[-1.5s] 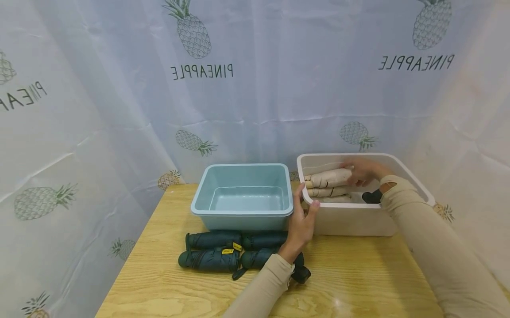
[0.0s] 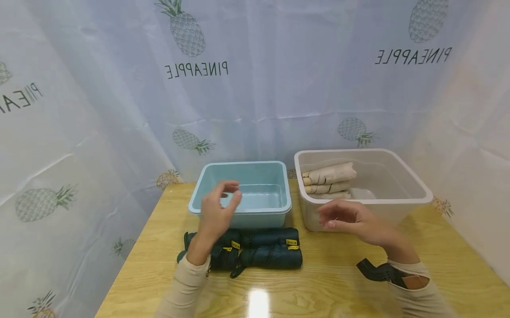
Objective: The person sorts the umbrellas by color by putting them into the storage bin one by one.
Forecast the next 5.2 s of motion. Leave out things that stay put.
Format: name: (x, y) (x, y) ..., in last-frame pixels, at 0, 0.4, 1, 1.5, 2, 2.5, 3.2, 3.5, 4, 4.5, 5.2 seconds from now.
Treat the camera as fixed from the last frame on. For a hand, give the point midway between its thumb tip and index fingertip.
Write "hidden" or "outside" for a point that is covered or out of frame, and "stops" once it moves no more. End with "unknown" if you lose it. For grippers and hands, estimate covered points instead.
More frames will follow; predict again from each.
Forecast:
dark teal folded umbrella: (272, 257) (272, 257) (272, 257) (271, 256) (270, 257) (271, 257) (273, 257) (275, 257) (275, 248) (272, 233) (256, 188)
left hand: (241, 190) (204, 187) (197, 188) (195, 191) stops
right hand: (326, 222) (300, 236) (291, 258) (291, 263) (290, 266) (290, 263) (290, 258) (290, 258) (293, 250) (294, 232) (277, 187)

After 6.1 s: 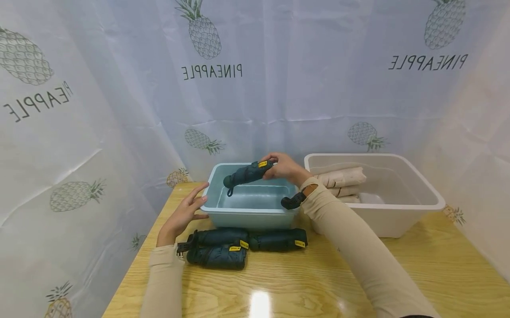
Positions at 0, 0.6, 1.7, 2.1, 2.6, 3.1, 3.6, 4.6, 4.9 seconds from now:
dark teal folded umbrella: (249, 173) (245, 180) (248, 191) (248, 194) stops
right hand: (262, 173) (256, 177) (259, 186) (261, 187) (256, 182) (264, 174) (293, 226) (291, 240) (290, 244)

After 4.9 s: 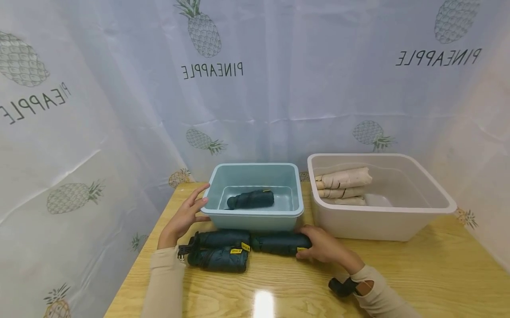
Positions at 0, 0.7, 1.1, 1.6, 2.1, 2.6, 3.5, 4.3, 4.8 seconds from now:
dark teal folded umbrella: (280, 243) (282, 242) (283, 247) (284, 247) (284, 245) (283, 242) (284, 230) (272, 185) (261, 173)
right hand: (295, 249) (295, 247) (297, 248) (298, 248) (298, 246) (301, 242) (304, 232) (290, 185) (276, 174)

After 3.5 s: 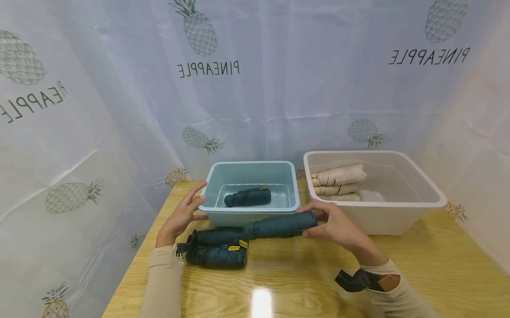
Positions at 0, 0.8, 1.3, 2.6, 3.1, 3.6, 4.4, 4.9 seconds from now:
dark teal folded umbrella: (280, 226) (268, 182) (257, 171) (248, 176) (250, 179) (251, 182) stops
right hand: (300, 227) (286, 182) (273, 171) (256, 173) (256, 175) (261, 178) (268, 175) (259, 173)

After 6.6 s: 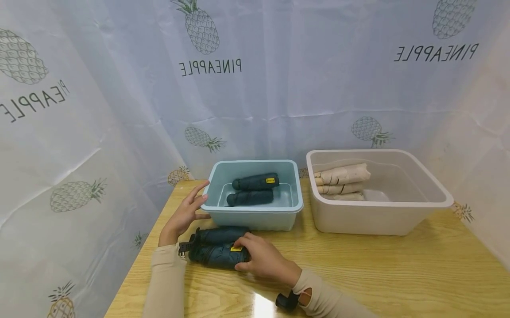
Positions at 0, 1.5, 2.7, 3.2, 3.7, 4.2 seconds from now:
dark teal folded umbrella: (219, 256) (221, 256) (227, 249) (231, 245) (235, 236) (246, 222)
right hand: (233, 261) (231, 257) (240, 248) (243, 243) (249, 234) (264, 218)

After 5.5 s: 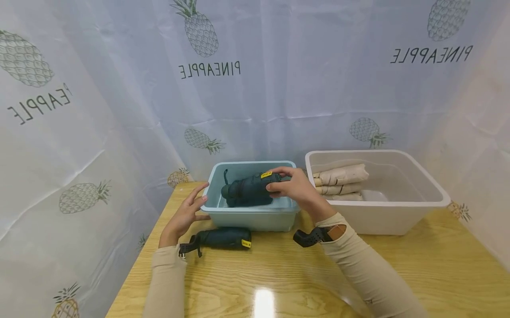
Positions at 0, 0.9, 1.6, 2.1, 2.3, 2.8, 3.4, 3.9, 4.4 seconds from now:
dark teal folded umbrella: (253, 185) (251, 169) (254, 173) stops
right hand: (268, 181) (262, 165) (265, 166) (269, 167) (270, 167) (271, 157) (244, 220) (239, 245) (236, 248)

